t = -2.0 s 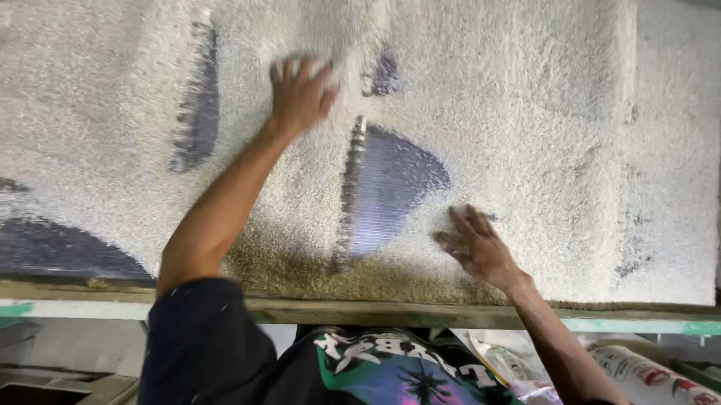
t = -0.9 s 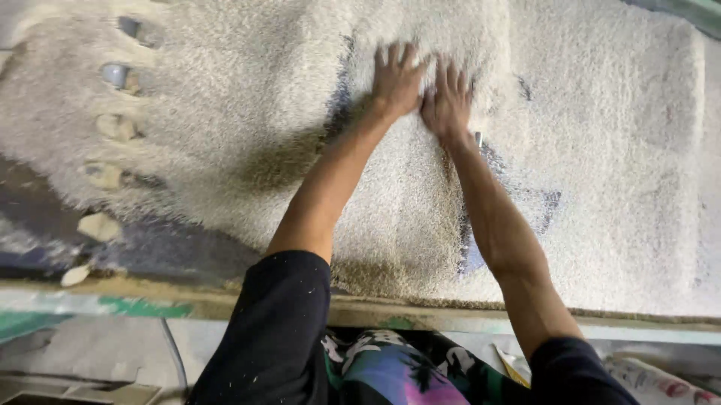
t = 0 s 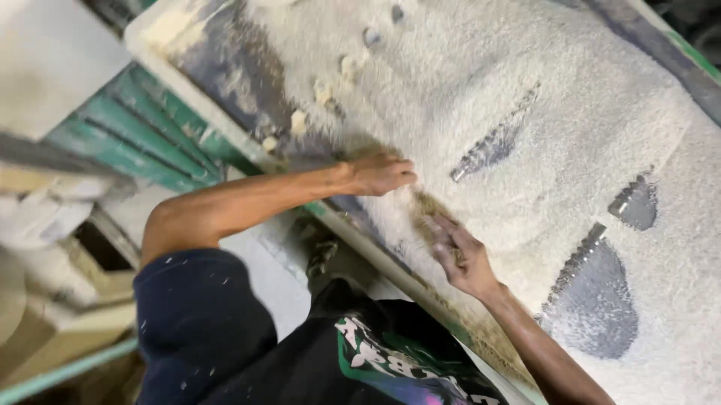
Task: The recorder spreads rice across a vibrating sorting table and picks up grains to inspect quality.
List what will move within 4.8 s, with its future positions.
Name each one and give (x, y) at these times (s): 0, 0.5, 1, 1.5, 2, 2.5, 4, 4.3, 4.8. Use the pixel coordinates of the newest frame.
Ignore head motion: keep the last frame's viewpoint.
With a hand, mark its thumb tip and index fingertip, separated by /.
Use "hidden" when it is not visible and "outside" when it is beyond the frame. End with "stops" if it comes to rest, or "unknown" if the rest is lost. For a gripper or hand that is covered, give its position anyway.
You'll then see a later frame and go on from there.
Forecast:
layer of white rice grains: (496, 174) (439, 102) (469, 104) (470, 123) (477, 113) (454, 85) (411, 117) (433, 147) (470, 181)
left hand: (399, 188)/(416, 185) (365, 149)/(403, 116) (488, 18)/outside (409, 126)/(424, 105) (417, 173)/(426, 164) (399, 196)/(431, 153) (317, 191)/(321, 179) (356, 157)/(361, 153) (408, 169)/(420, 137)
right hand: (435, 245)/(435, 217) (369, 152)/(370, 106) (489, 20)/outside (428, 132)/(424, 116) (439, 156)/(450, 119) (457, 106)/(460, 58) (341, 172)/(357, 136) (378, 79)/(411, 62) (339, 252)/(342, 222)

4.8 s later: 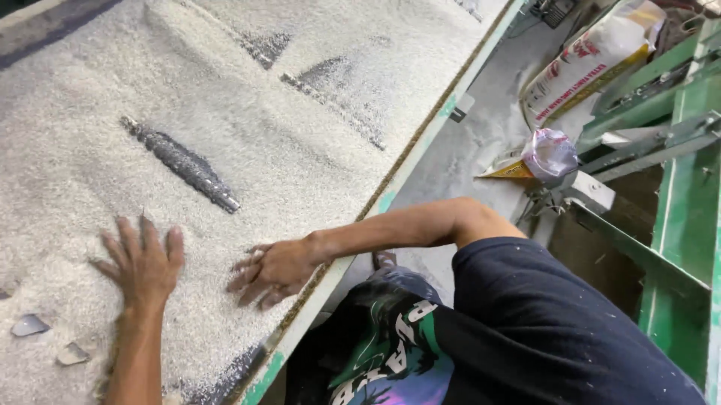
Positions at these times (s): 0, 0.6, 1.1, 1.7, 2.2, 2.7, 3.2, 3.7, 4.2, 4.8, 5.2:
layer of white rice grains: (191, 169) (218, 187) (190, 174) (209, 184) (213, 187) (206, 150) (252, 137) (248, 158) (251, 145) (243, 124) (248, 112)
left hand: (178, 233)/(142, 216) (290, 278)/(274, 246) (142, 161)/(99, 144) (226, 198)/(198, 166) (70, 136)/(38, 136) (164, 262)/(135, 237) (340, 190)/(332, 158) (256, 171)/(230, 151) (306, 169)/(297, 132) (306, 137)/(282, 122) (347, 208)/(350, 177)
right hand: (264, 313)/(234, 308) (304, 206)/(280, 181) (329, 151)/(320, 112) (364, 147)/(364, 117) (423, 140)/(429, 108) (322, 145)/(309, 108) (331, 102)/(325, 62) (281, 176)/(255, 148) (321, 148)/(266, 139) (299, 131)/(283, 102) (366, 172)/(327, 157)

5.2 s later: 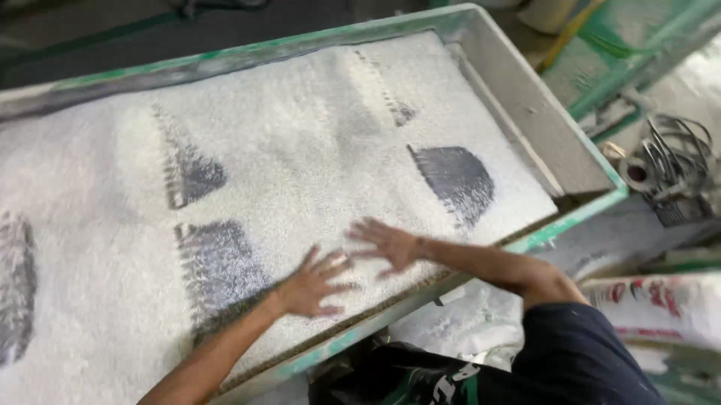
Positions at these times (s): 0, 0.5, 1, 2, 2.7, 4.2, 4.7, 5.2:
layer of white rice grains: (293, 191) (291, 178) (324, 168) (319, 193) (356, 195) (295, 176) (277, 178) (269, 211)
left hand: (342, 312)/(357, 282) (347, 274)/(351, 246) (306, 216)/(302, 188) (410, 301)/(415, 270) (364, 305)/(365, 274) (297, 111)/(274, 90) (292, 194)/(285, 171) (297, 340)/(325, 301)
right hand: (374, 282)/(343, 254) (370, 258)/(369, 226) (389, 252)/(397, 215) (345, 276)/(329, 257) (372, 325)/(378, 280) (308, 132)/(290, 81) (293, 189)/(295, 157) (359, 289)/(315, 308)

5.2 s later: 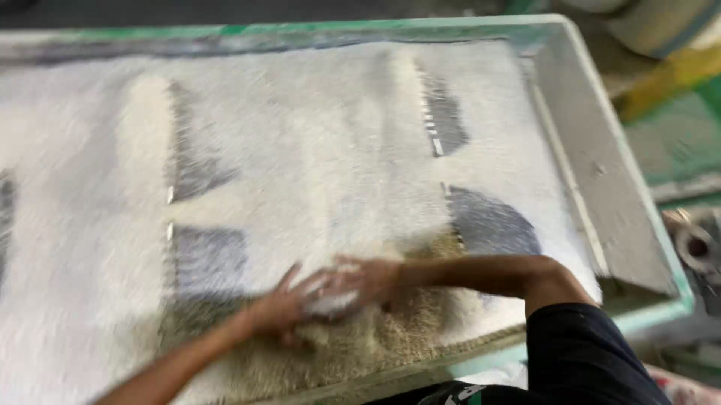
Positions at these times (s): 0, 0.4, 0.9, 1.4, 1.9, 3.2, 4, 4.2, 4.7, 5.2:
layer of white rice grains: (304, 208) (277, 220) (261, 254) (230, 276) (218, 286) (222, 367) stops
handful of white rice: hidden hidden hidden hidden hidden (317, 340) (289, 347) (298, 357) (321, 373) (297, 376)
left hand: (303, 351)/(340, 318) (319, 182)/(295, 158) (341, 327)/(341, 290) (255, 307)/(237, 278) (311, 308)/(301, 318) (278, 307)/(293, 322) (227, 365)/(270, 351) (225, 377)/(287, 349) (284, 361)/(338, 341) (284, 340)/(300, 326)
right hand: (379, 315)/(329, 325) (323, 187)/(323, 158) (379, 297)/(334, 276) (359, 245)/(376, 207) (347, 302)/(361, 275) (349, 306)/(319, 312) (328, 326)/(306, 321) (336, 334)/(315, 321) (343, 344)/(325, 331) (296, 363)/(288, 369)

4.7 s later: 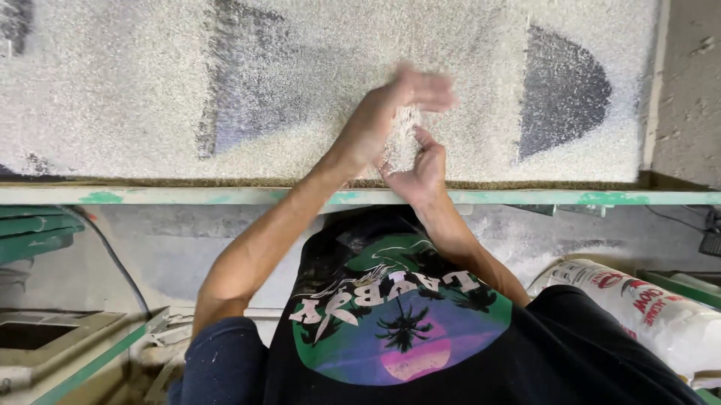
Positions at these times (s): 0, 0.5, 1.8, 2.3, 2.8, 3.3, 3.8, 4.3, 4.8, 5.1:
layer of white rice grains: (315, 90) (315, 90) (315, 90) (375, 79) (324, 141) stops
handful of white rice: (402, 137) (379, 131) (400, 147) (397, 119) (394, 97) (420, 84) (412, 154) (409, 160) (408, 164) (403, 168)
left hand: (408, 68)/(450, 87) (361, 104)/(381, 95) (414, 104)/(417, 78) (364, 161)/(376, 124) (376, 75)/(382, 63) (350, 92)/(370, 55) (383, 123)/(412, 102) (394, 130)/(420, 108) (393, 133)/(425, 109) (390, 135)/(424, 110)
right hand: (415, 133)/(399, 114) (413, 82)/(387, 104) (416, 130)/(395, 115) (431, 109)/(440, 76) (414, 79)/(397, 72) (483, 48)/(448, 22) (615, 10)/(564, 33) outside/(612, 9) outside/(646, 17) (648, 17)/(566, 92)

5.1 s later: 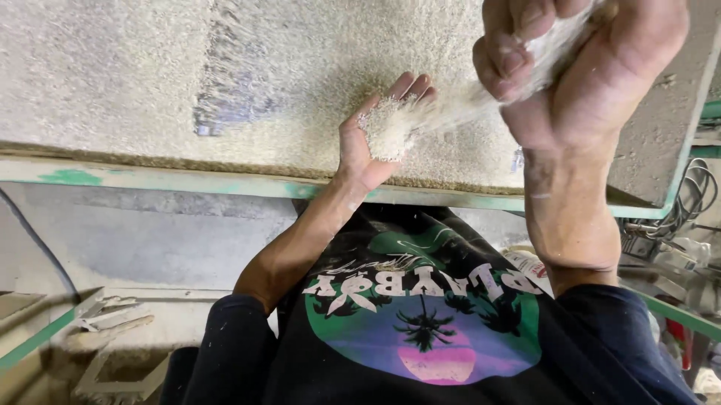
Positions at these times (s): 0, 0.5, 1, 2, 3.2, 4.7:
layer of white rice grains: (304, 84) (304, 84) (304, 84) (304, 84) (304, 84) outside
handful of white rice: (389, 127) (378, 131) (435, 138) (405, 100) (420, 87) hidden
left hand: (374, 96)/(412, 75) (371, 95)/(399, 83) (452, 84)/(459, 87) (411, 4)/(429, 59) outside (392, 107)/(403, 85)
right hand: outside/(578, 49) (483, 76)/(466, 35) (450, 100)/(428, 97) (432, 115)/(401, 97) (429, 107)/(404, 89) (399, 104)/(409, 72)

